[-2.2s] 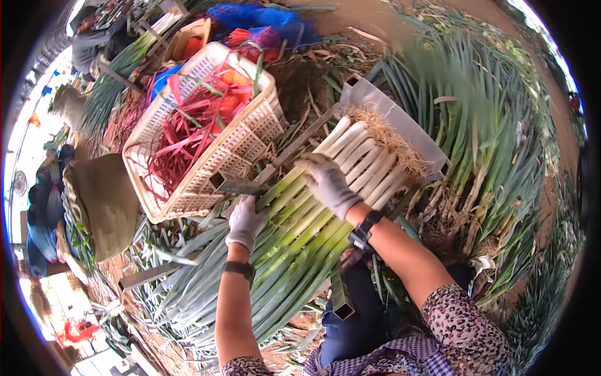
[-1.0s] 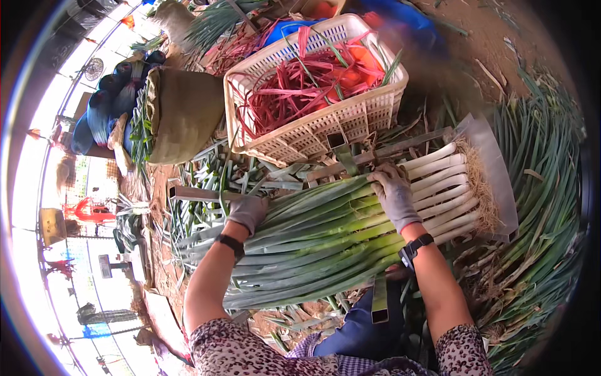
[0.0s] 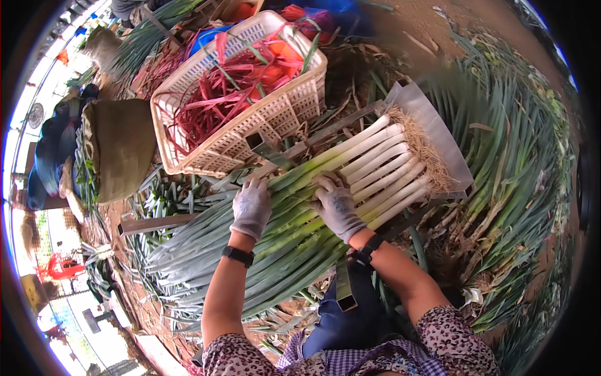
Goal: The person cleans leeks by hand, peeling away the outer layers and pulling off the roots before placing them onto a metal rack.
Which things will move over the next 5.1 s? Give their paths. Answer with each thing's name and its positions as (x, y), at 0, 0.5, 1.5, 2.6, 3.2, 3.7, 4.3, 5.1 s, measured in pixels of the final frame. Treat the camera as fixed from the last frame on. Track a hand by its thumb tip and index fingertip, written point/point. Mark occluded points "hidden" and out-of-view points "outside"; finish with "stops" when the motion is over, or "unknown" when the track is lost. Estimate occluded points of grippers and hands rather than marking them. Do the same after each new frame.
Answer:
peeled white leek: (305, 169) (315, 160) (315, 160) hidden hidden hidden hidden hidden
unpeeled leek with long leaves: hidden hidden hidden hidden (473, 253) (485, 276) (499, 267) (499, 267)
thick leek with muddy roots: hidden hidden (489, 239) (489, 239) (489, 239) (489, 239) (483, 237) (475, 245)
left hand: (266, 194)/(264, 185) (261, 189)/(259, 183) (344, 238)/(344, 235) (482, 346)/(489, 341) (455, 292)/(459, 282) (459, 294)/(463, 284) (460, 301)/(462, 292) (458, 300)/(462, 289)
right hand: (311, 205)/(318, 195) (424, 272)/(430, 264) (417, 342)/(420, 331) (418, 349)/(419, 341) (454, 270)/(451, 270) (469, 283)/(467, 277) (454, 249)/(461, 253) (433, 262)/(447, 251)

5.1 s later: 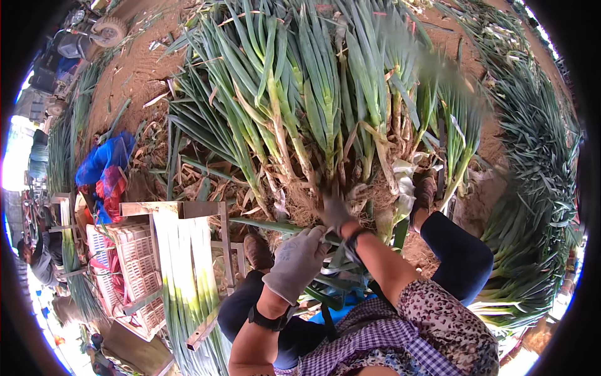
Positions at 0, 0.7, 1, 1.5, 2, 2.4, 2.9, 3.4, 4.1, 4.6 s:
thick leek with muddy roots: (331, 150) (326, 144) (356, 144) (338, 144) (338, 144) hidden hidden hidden hidden hidden
bunch of leeks with dry skins: (281, 133) (281, 133) (281, 133) (265, 135) (263, 137) (320, 115) (331, 120) stops
thick leafy unpeeled leek: hidden hidden hidden hidden hidden (263, 142) (263, 142) (276, 136) (284, 127) (287, 125)
left hand: (322, 246)/(319, 231) (315, 247)/(314, 230) (312, 248)/(308, 232) (311, 251)/(305, 235) (320, 259)/(315, 243) (313, 266)/(310, 250) (314, 269)/(307, 255) (302, 279)/(294, 256) (304, 280)/(296, 257) (305, 278)/(300, 257)
right hand: (320, 207)/(322, 184) (322, 178)/(333, 172) (363, 162)/(361, 156) (300, 176)/(301, 171) (258, 176)/(288, 143) (312, 152)/(318, 141) (271, 170)/(269, 155) (291, 156)/(289, 142) (296, 155)/(302, 148) (294, 149)/(289, 137)

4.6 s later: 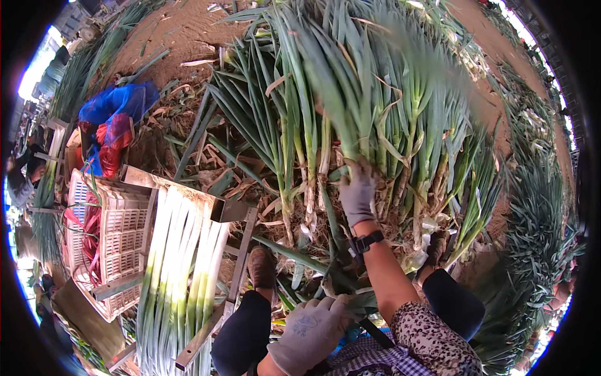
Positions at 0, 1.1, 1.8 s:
slender pale unpeeled leek: (311, 155) (311, 155) (318, 141)
right hand: (348, 174)/(350, 161) (342, 155)/(366, 132) (316, 174)/(320, 174)

